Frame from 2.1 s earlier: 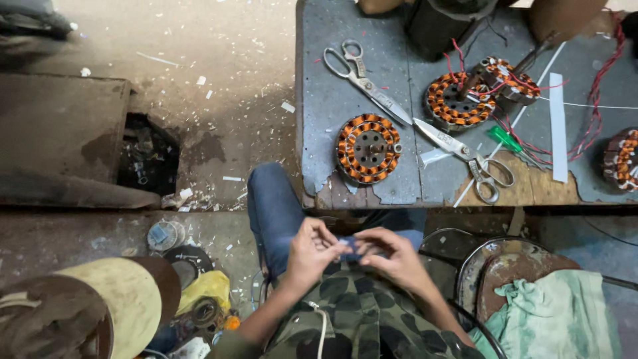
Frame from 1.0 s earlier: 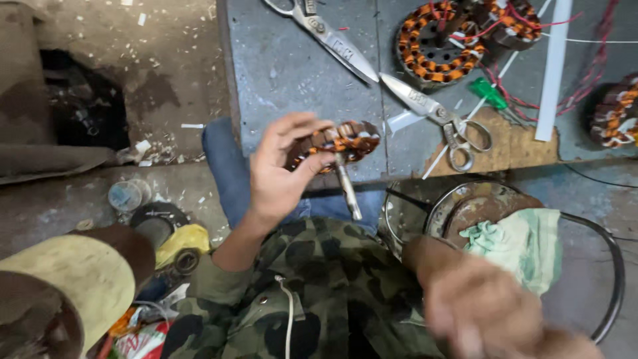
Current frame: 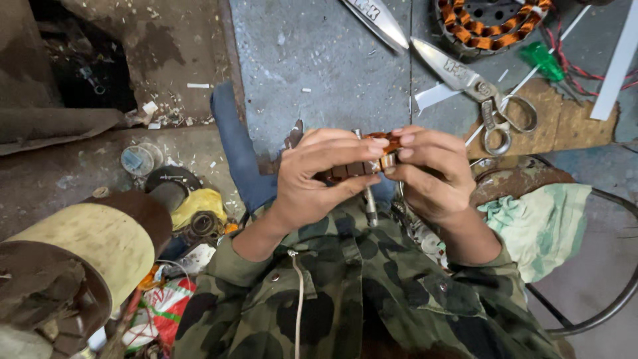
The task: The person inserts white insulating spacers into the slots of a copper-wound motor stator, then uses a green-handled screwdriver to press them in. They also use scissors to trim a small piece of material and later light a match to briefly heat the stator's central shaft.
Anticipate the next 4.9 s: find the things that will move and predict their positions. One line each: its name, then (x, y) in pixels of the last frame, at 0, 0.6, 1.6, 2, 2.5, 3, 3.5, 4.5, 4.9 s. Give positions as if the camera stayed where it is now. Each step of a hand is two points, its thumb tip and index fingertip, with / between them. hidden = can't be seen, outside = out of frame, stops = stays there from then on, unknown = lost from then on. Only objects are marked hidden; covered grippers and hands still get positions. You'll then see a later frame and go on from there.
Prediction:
copper-wound stator with shaft: (367, 160) (377, 175) (383, 171) (382, 172) (386, 168) (389, 165) stops
small white insulating spacer: hidden hidden (404, 193) (404, 192) (405, 191) (407, 188) (410, 187) (415, 187) (410, 180)
left hand: (374, 180)/(374, 151) (387, 198)/(385, 162) (390, 202)/(386, 164) (392, 202)/(392, 163) (395, 201)/(395, 161) (397, 196)/(397, 157) (395, 197)/(399, 158) (398, 197)/(405, 160) (396, 187)/(398, 151)
right hand: (381, 167)/(390, 165) (485, 321)/(508, 335) (401, 203)/(409, 199) (404, 205)/(408, 200) (411, 201)/(407, 197) (409, 195)/(407, 191) (427, 204)/(412, 184) (423, 196)/(414, 183) (420, 190)/(413, 178)

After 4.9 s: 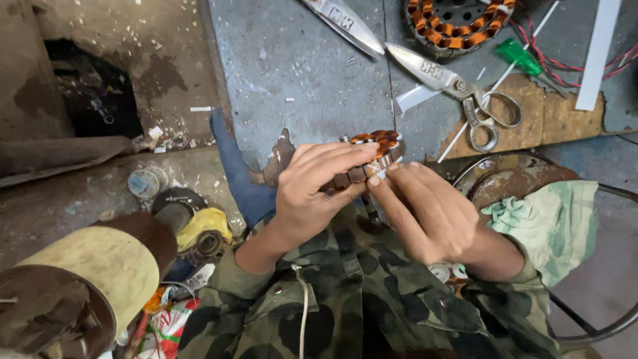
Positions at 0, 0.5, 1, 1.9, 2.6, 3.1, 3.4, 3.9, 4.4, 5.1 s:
copper-wound stator with shaft: (363, 162) (331, 132) (315, 107) (315, 107) (315, 107) (315, 107) (315, 107) (315, 107) (315, 107) (358, 169)
steel scissors: (460, 87) (460, 87) (463, 82) (462, 213) (404, 194) (410, 205) (408, 200) (465, 89) stops
short white insulation strip: (417, 97) (417, 97) (417, 97) (435, 134) (433, 127) (425, 105) stops
small white insulating spacer: (381, 176) (445, 149) (534, 90) stops
small white insulating spacer: hidden hidden hidden hidden (404, 143) (409, 149) (405, 158) (405, 178) (399, 182) (390, 187)
left hand: (370, 184)/(365, 149) (322, 137)/(311, 99) (304, 142)/(306, 147) (407, 152)/(411, 129) (404, 152)/(397, 125) (407, 155)/(402, 117) (407, 162)/(402, 123) (397, 177)/(410, 164) (348, 184)/(338, 180) (359, 199)/(353, 156)
right hand: (389, 183)/(379, 172) (456, 138)/(452, 140) (494, 129)/(496, 92) (435, 252)/(451, 201) (384, 231)/(400, 184) (396, 250)/(406, 187) (386, 233)/(401, 185) (475, 140)/(480, 85) (435, 170)/(440, 165) (385, 194)/(397, 192)

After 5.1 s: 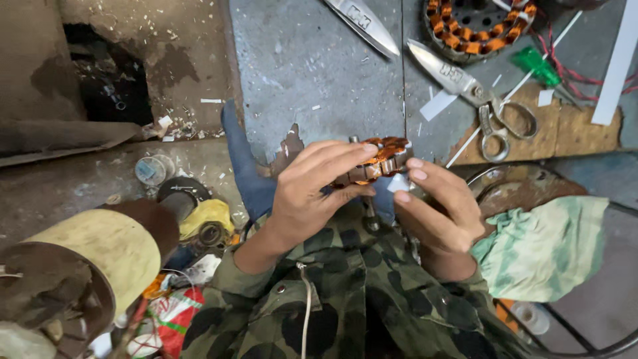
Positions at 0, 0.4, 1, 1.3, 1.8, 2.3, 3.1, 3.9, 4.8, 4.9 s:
copper-wound stator with shaft: (369, 164) (370, 166) (371, 168) (373, 168) (374, 173) (369, 179) (367, 183) (359, 160) (336, 104) (335, 100)
small white insulating spacer: (399, 183) (390, 186) (390, 186) (394, 190) (398, 195) (386, 208) hidden hidden hidden hidden
left hand: (369, 192)/(366, 150) (373, 204)/(371, 155) (376, 192)/(380, 161) (380, 197)/(384, 164) (384, 212)/(388, 171) (390, 219)/(379, 180) (387, 232)/(380, 195) (363, 184)/(360, 146) (335, 76)/(313, 18) (330, 67)/(311, 15)
right hand: (393, 190)/(405, 188) (389, 191)/(397, 186) (389, 195)/(387, 190) (392, 196)/(390, 191) (404, 212)/(401, 192) (385, 210)/(387, 171) (384, 211)/(388, 187) (389, 160)/(391, 166) (472, 113)/(465, 80) (513, 121)/(514, 88)

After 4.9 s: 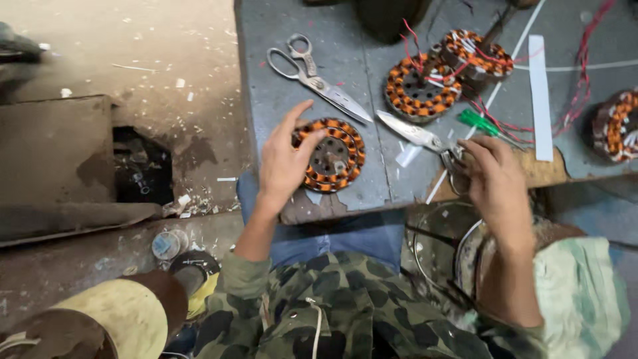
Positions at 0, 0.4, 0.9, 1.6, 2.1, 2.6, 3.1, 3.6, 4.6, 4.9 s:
copper-wound stator with shaft: (328, 155) (331, 156) (331, 156) (331, 156) (331, 156) (331, 156) (331, 156) (331, 156) (331, 153) (340, 180)
steel scissors: (437, 145) (438, 145) (508, 197) (407, 250) (418, 245) (411, 248) (425, 236) (451, 137) (440, 142) (440, 142)
short white insulation strip: (408, 155) (408, 155) (412, 192) (405, 194) (400, 157) stops
small white insulating spacer: hidden hidden hidden hidden (393, 194) (393, 200) (393, 203) (382, 218) hidden hidden
left hand: (323, 132)/(308, 100) (395, 243)/(398, 212) (401, 220)/(411, 202) (393, 204)/(388, 186) (392, 198)/(396, 182) (394, 204)/(390, 180) (394, 204)/(393, 181) (374, 218)/(383, 211) (320, 128)/(299, 99) (342, 190)/(325, 149)
right hand: (470, 162)/(462, 137) (468, 184)/(457, 150) (481, 218)/(517, 184) (403, 298)/(406, 243) (419, 292)/(417, 238) (398, 288)/(412, 239) (412, 273)/(429, 224) (466, 178)/(466, 135) (433, 203)/(436, 195) (421, 199)/(431, 194)

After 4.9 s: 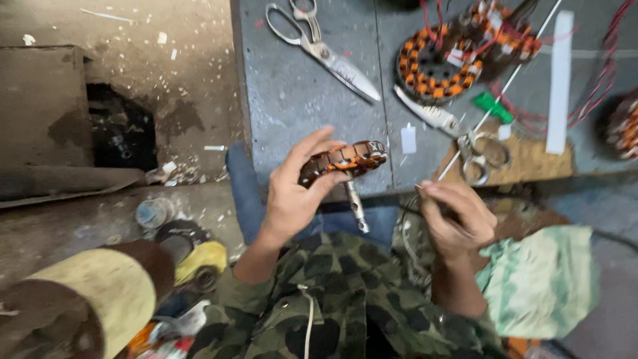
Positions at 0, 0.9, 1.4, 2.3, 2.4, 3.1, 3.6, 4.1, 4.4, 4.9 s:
copper-wound stator with shaft: (342, 164) (356, 186) (355, 188) (359, 190) (359, 191) (352, 194) (351, 199) (344, 194) (346, 172) (343, 182)
small white insulating spacer: hidden (372, 202) (372, 204) (377, 206) (378, 204) (367, 217) hidden hidden hidden hidden
left hand: (343, 174)/(327, 128) (356, 213)/(355, 179) (357, 215)/(359, 188) (363, 221)/(364, 187) (363, 222)/(364, 188) (371, 236)/(357, 194) (372, 242)/(359, 209) (355, 219)/(324, 182) (348, 188)/(337, 158) (354, 201)/(350, 172)
right hand: (424, 187)/(436, 183) (374, 207)/(379, 204) (376, 216)/(371, 204) (387, 220)/(376, 203) (385, 221)/(375, 202) (369, 216)/(372, 184) (371, 228)/(372, 203) (364, 218)/(370, 186) (374, 175)/(391, 161) (365, 186)/(370, 188)

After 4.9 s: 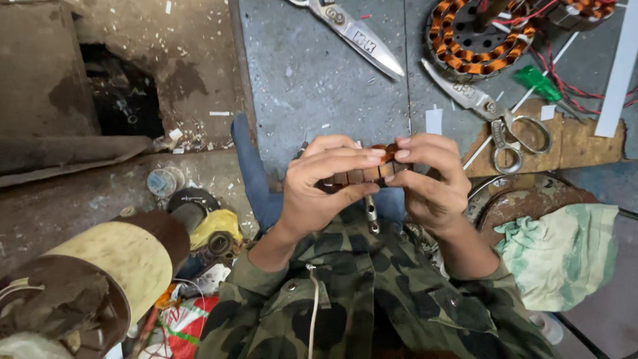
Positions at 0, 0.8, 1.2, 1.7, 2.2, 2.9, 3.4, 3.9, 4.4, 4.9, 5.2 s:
copper-wound stator with shaft: (364, 170) (345, 114) (345, 114) (345, 114) (345, 114) (345, 114) (345, 114) (345, 114) (345, 114) (347, 104) (370, 166)
steel scissors: (489, 107) (484, 97) (498, 110) (492, 209) (417, 217) (424, 213) (418, 207) (492, 113) (479, 109) stops
short white insulation strip: (434, 122) (434, 122) (434, 122) (428, 159) (430, 165) (430, 112) stops
small white insulating spacer: hidden hidden hidden hidden hidden (421, 160) (416, 163) (418, 188) (425, 183) (455, 163) (424, 180)
left hand: (375, 189)/(372, 159) (316, 77)/(287, 43) (428, 192)/(430, 149) (408, 166)/(419, 147) (415, 169)/(413, 144) (418, 165)/(419, 138) (416, 171)/(415, 140) (413, 185)/(425, 174) (413, 201)/(415, 182) (342, 90)/(308, 42) (371, 192)/(362, 141)
right hand: (387, 171)/(393, 175) (504, 140)/(499, 110) (524, 159)/(537, 111) (452, 230)/(484, 197) (405, 261)/(412, 200) (411, 253)/(422, 193) (397, 237)/(419, 192) (493, 160)/(513, 107) (437, 183)/(442, 176) (458, 168)/(466, 161) (427, 180)/(439, 180)

